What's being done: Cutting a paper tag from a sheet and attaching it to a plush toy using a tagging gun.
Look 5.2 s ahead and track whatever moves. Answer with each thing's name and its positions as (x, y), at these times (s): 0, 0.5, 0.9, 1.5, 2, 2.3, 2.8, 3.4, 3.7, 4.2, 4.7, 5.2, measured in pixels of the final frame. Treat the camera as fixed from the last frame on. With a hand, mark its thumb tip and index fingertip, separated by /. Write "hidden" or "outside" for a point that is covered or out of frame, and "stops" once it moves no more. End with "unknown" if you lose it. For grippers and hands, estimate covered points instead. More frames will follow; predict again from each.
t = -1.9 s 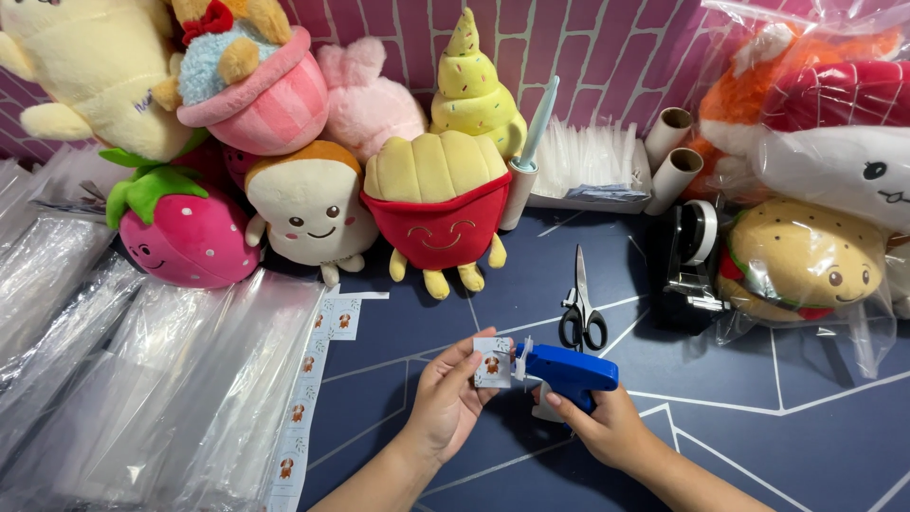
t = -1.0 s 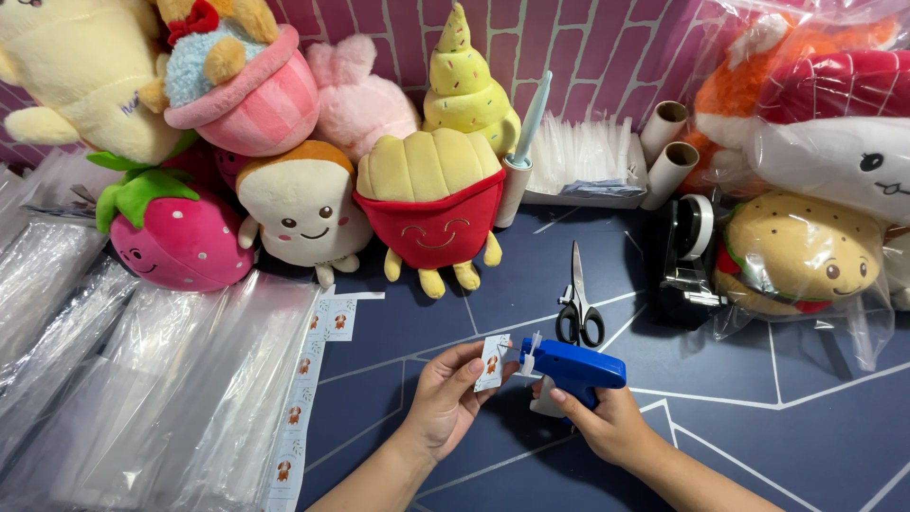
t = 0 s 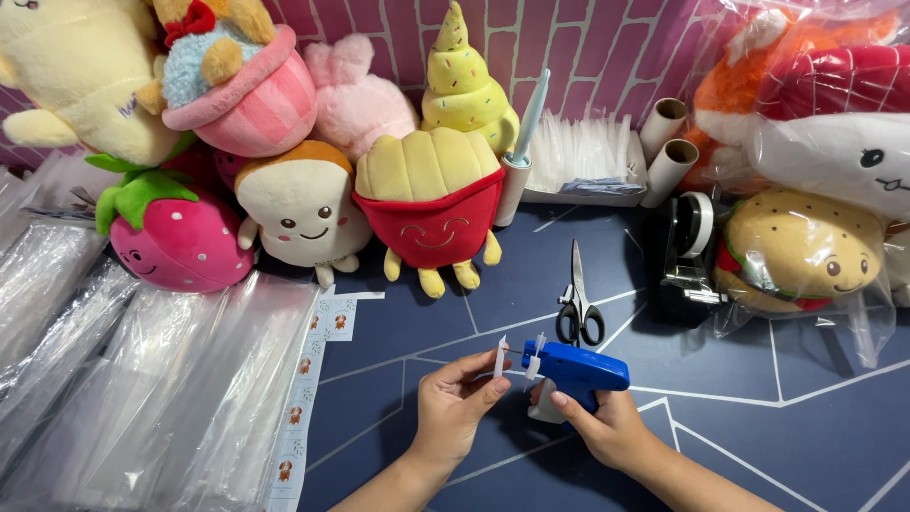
blue tagging gun: (579, 371) (573, 378) (580, 372) (610, 342) (610, 343) (614, 345) (635, 347) (637, 348) (633, 343) (634, 349) (617, 355) (616, 356)
small paper tag with dog picture: (500, 363) (516, 374) (521, 369) (566, 334) (566, 333) (567, 335) (568, 344) (568, 346) (566, 345) (565, 349) (554, 350) (554, 350)
french fries plush toy: (431, 206) (431, 206) (431, 206) (431, 206) (433, 207) (435, 236) (478, 343) (476, 344) (478, 345) (458, 332) stops
left hand: (509, 383)/(502, 348) (523, 396)/(517, 361) (518, 390)/(523, 360) (417, 311)/(398, 292) (438, 242)/(379, 226) (439, 264)/(410, 236) (462, 383)/(444, 311) (459, 381)/(443, 313) (466, 380)/(455, 322) (441, 362)/(436, 314) (448, 370)/(441, 315) (443, 370)/(440, 318)
right hand: (554, 395)/(542, 363) (550, 400)/(538, 386) (559, 395)/(553, 372) (589, 358)/(576, 341) (586, 361)/(577, 342) (589, 361)/(580, 342) (623, 365)/(617, 339) (618, 364)/(591, 343) (619, 361)/(606, 339) (621, 369)/(609, 339) (601, 374)/(591, 341) (604, 374)/(603, 337)

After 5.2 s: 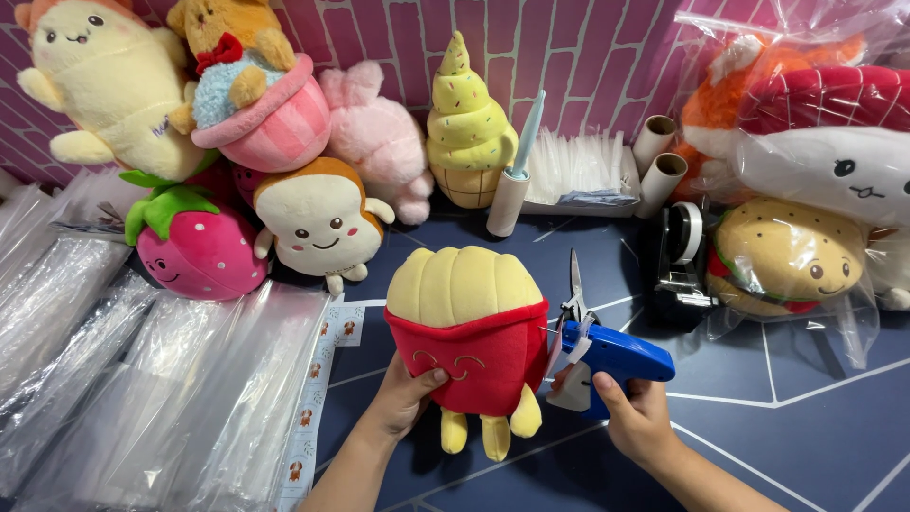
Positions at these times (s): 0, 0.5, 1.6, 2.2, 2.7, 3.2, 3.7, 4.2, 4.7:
blue tagging gun: (613, 357) (615, 356) (609, 368) (592, 388) (615, 369) (597, 388) (597, 390) (596, 392) (604, 401)
small paper tag with dog picture: (553, 353) (553, 352) (552, 375) (541, 415) (560, 377) (541, 406) (537, 404) (538, 404) (546, 412)
french fries plush toy: (466, 338) (465, 339) (479, 357) (481, 372) (503, 355) (498, 361) (501, 361) stops
left hand: (448, 369)/(445, 322) (446, 371)/(446, 325) (457, 369)/(461, 338) (480, 382)/(477, 343) (466, 374)/(439, 321) (507, 408)/(519, 378) (502, 403)/(511, 372) (489, 400)/(523, 370) (501, 406)/(533, 370)
right hand: (601, 374)/(600, 340) (599, 372)/(589, 339) (592, 386)/(580, 365) (577, 410)/(561, 390) (601, 386)/(587, 370) (579, 406)/(562, 380) (579, 406)/(558, 385) (577, 408)/(558, 381) (582, 428)/(560, 397)

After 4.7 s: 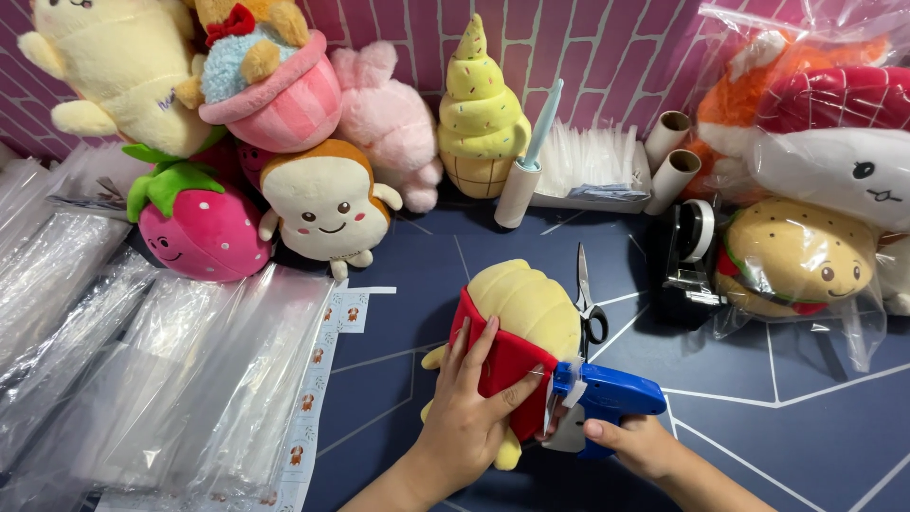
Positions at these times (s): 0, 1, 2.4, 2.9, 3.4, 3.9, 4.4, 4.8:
blue tagging gun: (609, 397) (624, 399) (647, 376) (666, 388) (699, 396) (809, 407) (760, 386) (756, 371)
small paper tag with dog picture: (550, 405) (562, 414) hidden hidden (576, 351) (561, 339) stops
french fries plush toy: (515, 356) (513, 365) (476, 352) (487, 355) (467, 344) (476, 346) stops
left hand: (508, 398)/(543, 363) (430, 322)/(449, 300) (442, 352)/(413, 295) (451, 361)/(420, 300) (433, 346)/(402, 295) (443, 354)/(409, 292) stops
right hand: (587, 422)/(564, 391) (586, 418)/(583, 434) (633, 375)/(605, 383) (650, 391)/(623, 395) (685, 397)/(654, 398) (814, 407)/(807, 377) (760, 386)/(763, 379) (758, 371)/(788, 361)

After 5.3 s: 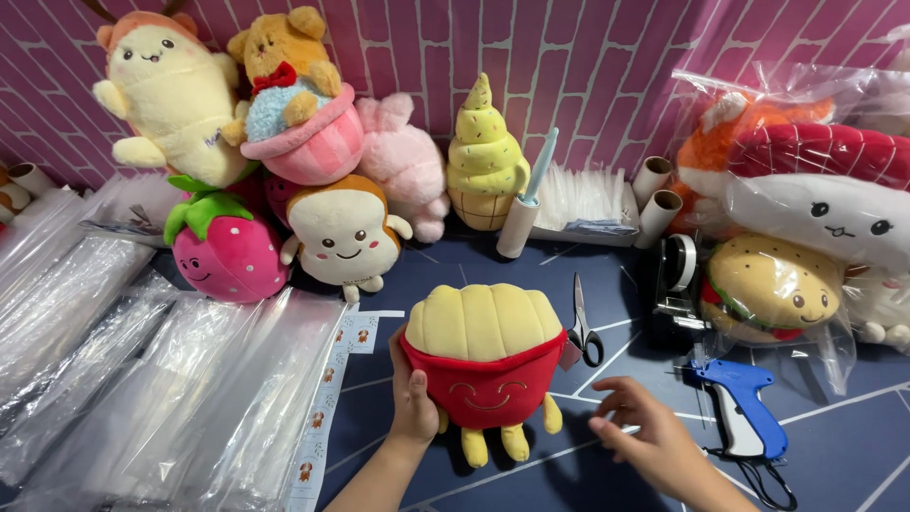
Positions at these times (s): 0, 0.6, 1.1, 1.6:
small paper tag with dog picture: (570, 354) (550, 281) hidden hidden
french fries plush toy: (483, 363) (473, 282) (448, 233) (446, 233)
left hand: (419, 372)/(420, 322) (439, 319)/(411, 283) (443, 280)/(393, 242) (433, 340)/(413, 299)
right hand: (593, 422)/(590, 393) (518, 316)/(524, 305) (494, 264)/(490, 252) (523, 326)/(527, 290)

